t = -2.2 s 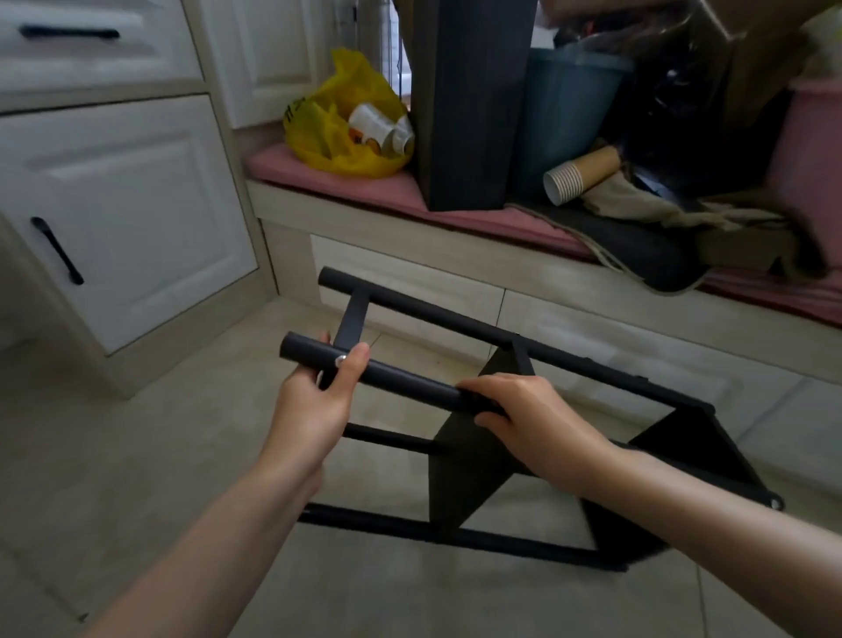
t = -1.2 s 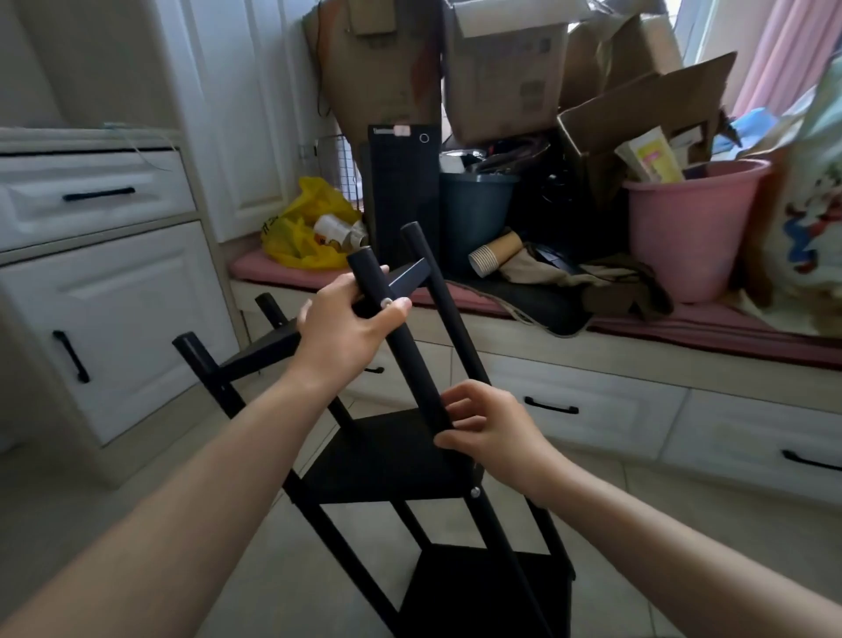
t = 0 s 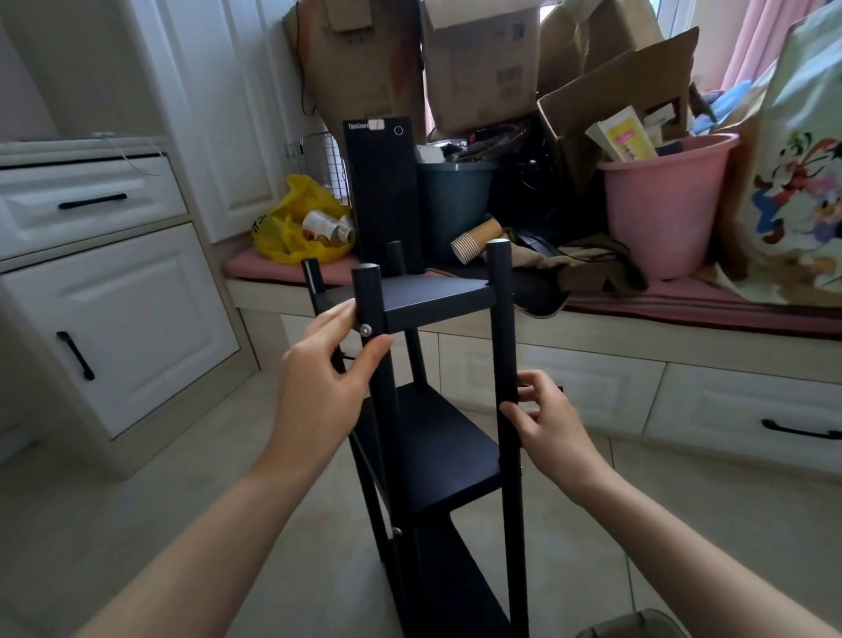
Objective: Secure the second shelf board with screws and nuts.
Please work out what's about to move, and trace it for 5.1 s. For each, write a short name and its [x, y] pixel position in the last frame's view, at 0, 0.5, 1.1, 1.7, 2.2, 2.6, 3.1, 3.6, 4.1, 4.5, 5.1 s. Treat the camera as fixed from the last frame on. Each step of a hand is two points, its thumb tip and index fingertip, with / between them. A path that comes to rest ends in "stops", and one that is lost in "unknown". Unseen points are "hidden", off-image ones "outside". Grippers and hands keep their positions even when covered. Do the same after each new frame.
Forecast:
black three-tier shelf rack: [428, 450] [426, 447] [418, 451] [431, 467] [435, 475] [429, 477] [431, 482] [431, 490] stops
translucent brown plastic tub: [634, 627] [634, 627] [634, 627] [634, 627] [634, 627] [634, 627] [634, 627] outside outside outside outside
left hand: [386, 336]/[372, 289] [363, 378]/[351, 323] [347, 390]/[308, 323] [454, 397]/[461, 390] [448, 383]/[459, 367] [448, 384]/[464, 373] [454, 385]/[465, 369] [454, 383]/[469, 378] [453, 385]/[464, 373] [452, 388]/[464, 377] [455, 391]/[475, 386]
right hand: [506, 401]/[505, 382] [494, 445]/[501, 424] [475, 454]/[484, 440] [484, 424]/[479, 422] [477, 418]/[485, 434] [474, 422]/[482, 435] [518, 475]/[515, 474] outside outside outside outside

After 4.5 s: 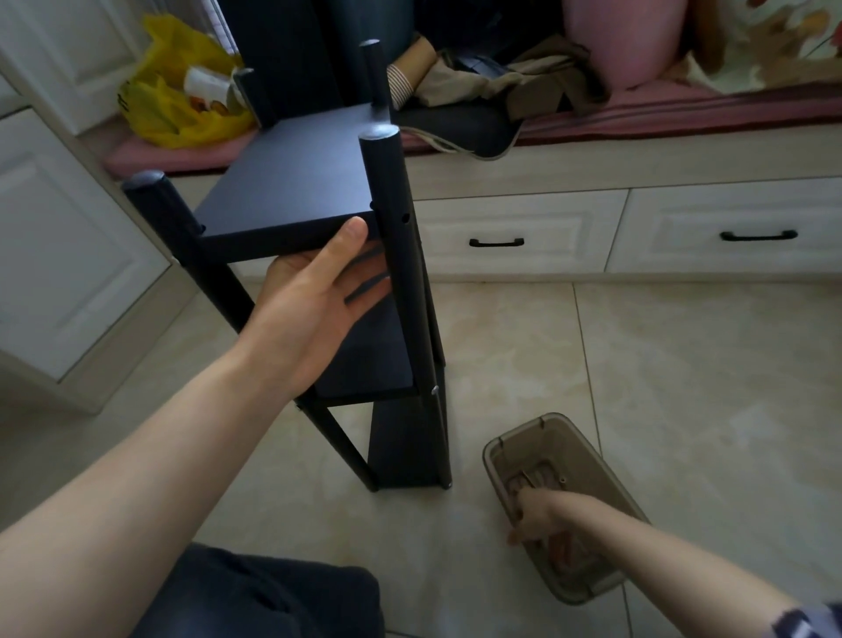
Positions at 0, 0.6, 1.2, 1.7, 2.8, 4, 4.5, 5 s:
black three-tier shelf rack: [368, 355] [369, 352] [369, 344] [373, 342] [377, 356] [369, 336] [365, 338] [361, 337]
translucent brown plastic tub: [566, 508] [488, 481] stops
silver screw: hidden hidden hidden hidden [456, 373] [419, 227] [413, 219] [402, 217]
left hand: [362, 230]/[380, 217] [365, 234]/[390, 223] [363, 236]/[387, 227] [364, 237]/[384, 229] [353, 199]/[379, 213] [350, 193]/[378, 201] [350, 195]/[372, 200] [345, 202]/[365, 194]
right hand: [504, 537]/[522, 517] [494, 498]/[498, 507] [496, 485]/[490, 481] [492, 484]/[478, 464] [463, 379]/[469, 369] [414, 263]/[445, 250] [404, 242]/[426, 229] [388, 225]/[409, 221]

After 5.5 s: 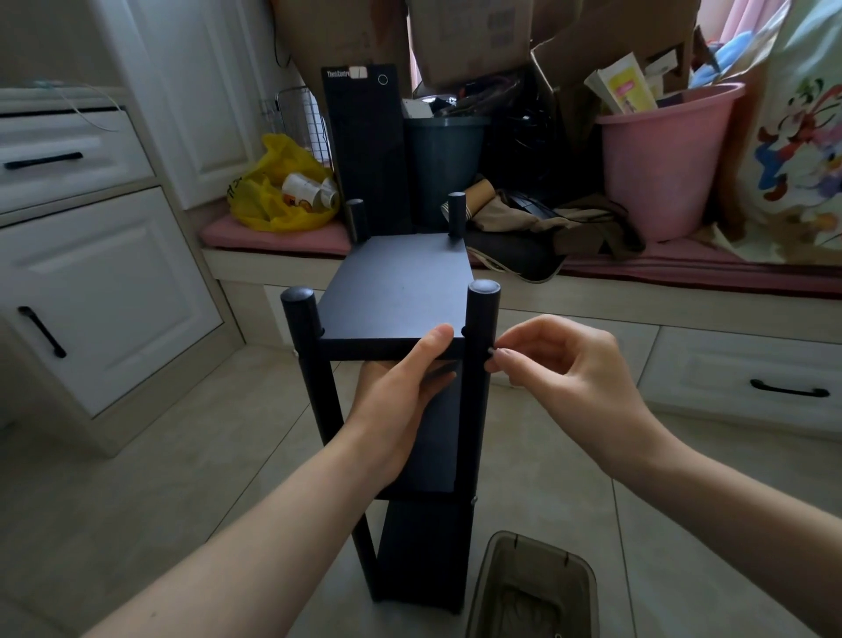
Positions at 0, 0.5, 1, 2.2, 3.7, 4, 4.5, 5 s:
black three-tier shelf rack: [429, 442] [430, 444] [429, 444] [437, 439] [439, 442] [438, 441] [419, 448] [395, 457]
left hand: [444, 328]/[446, 321] [442, 327]/[454, 330] [443, 328]/[459, 332] [449, 320]/[461, 313] [462, 345]/[466, 320] [464, 347]/[462, 321] [439, 356]/[446, 332] [457, 387]/[415, 336]
right hand: [490, 354]/[494, 349] [491, 354]/[498, 350] [492, 355]/[496, 352] [490, 355]/[496, 353] [497, 354]/[503, 351] [492, 346]/[510, 329] [472, 360]/[454, 312] [443, 368]/[426, 323]

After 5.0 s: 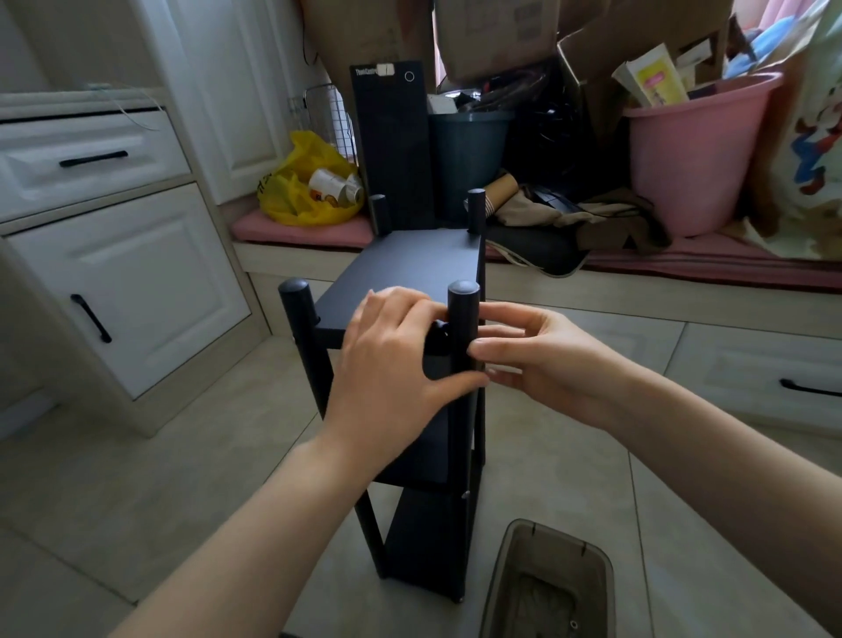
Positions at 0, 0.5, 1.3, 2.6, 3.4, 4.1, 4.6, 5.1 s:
black three-tier shelf rack: [424, 434] [423, 440] [427, 442] [434, 444] [455, 426] [455, 423] [458, 430] [423, 440]
translucent brown plastic tub: [549, 587] [549, 587] [549, 587] [549, 587] [549, 587] [570, 606] [602, 617] [521, 576]
left hand: [484, 371]/[443, 322] [478, 346]/[454, 315] [475, 349]/[455, 307] [472, 343]/[443, 303] [469, 336]/[446, 317] [471, 339]/[451, 317] [480, 335]/[460, 314] [463, 341]/[439, 305]
right hand: [470, 353]/[454, 311] [474, 304]/[449, 323] [459, 318]/[442, 327] [516, 407]/[505, 417] [537, 630]/[538, 613] [550, 620]/[546, 620] [556, 569]/[560, 570] [493, 426]/[486, 426]

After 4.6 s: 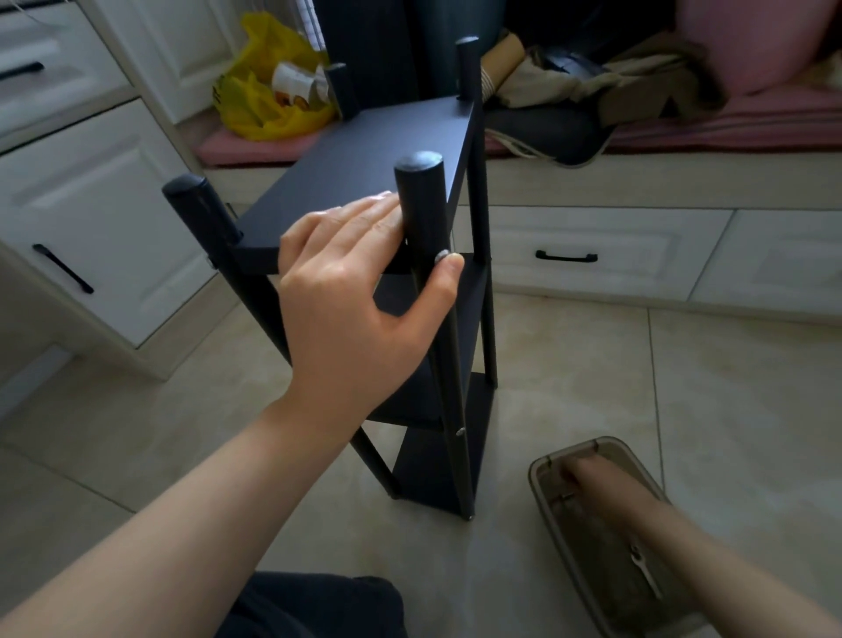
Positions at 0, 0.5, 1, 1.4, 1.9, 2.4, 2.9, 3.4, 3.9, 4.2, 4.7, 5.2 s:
black three-tier shelf rack: [421, 371] [375, 387] [297, 334] [263, 335] [345, 366] [407, 378] [418, 394] [423, 403] [432, 411] stops
translucent brown plastic tub: [613, 546] [521, 506] stops
silver screw: [443, 257] [420, 258] hidden hidden hidden hidden hidden [338, 512] [346, 537] stops
small metal nut: hidden [483, 350] [351, 308] [294, 298] [334, 359] [392, 403] [400, 429] [406, 453] [413, 470] [415, 471] [392, 500] hidden
left hand: [441, 242]/[417, 215] [416, 252]/[386, 204] [259, 217]/[254, 182] [157, 219]/[170, 221] [219, 381]/[226, 379] [305, 447]/[319, 441] [324, 480]/[339, 480] [341, 518]/[325, 490] [350, 542]/[338, 500] [352, 535]/[348, 462] [354, 529]/[353, 475] [354, 528]/[350, 473]
right hand: [567, 488]/[572, 490] [489, 354]/[480, 354] [345, 308]/[336, 318] [298, 298]/[293, 303] [334, 363]/[335, 360] [391, 407]/[394, 404] [400, 433]/[402, 429] [407, 459]/[407, 452] [414, 475]/[417, 471] [416, 478]/[417, 472] [393, 500]/[386, 500] [355, 514]/[352, 513]

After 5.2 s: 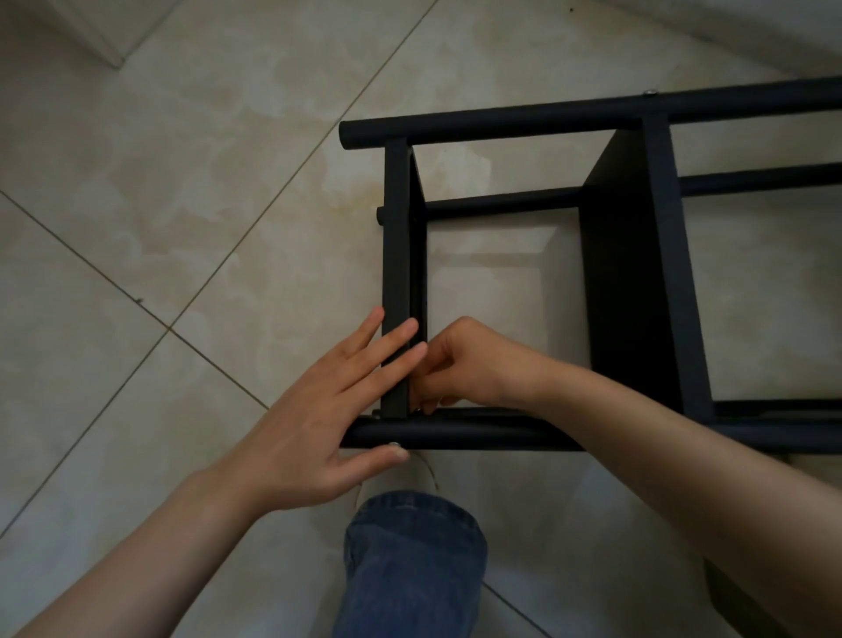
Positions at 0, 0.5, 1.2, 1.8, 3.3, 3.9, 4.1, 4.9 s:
left hand: [414, 437]/[416, 335] [415, 439]/[417, 337] [416, 440]/[419, 342] [414, 440]/[421, 345] [418, 443]/[426, 349] stops

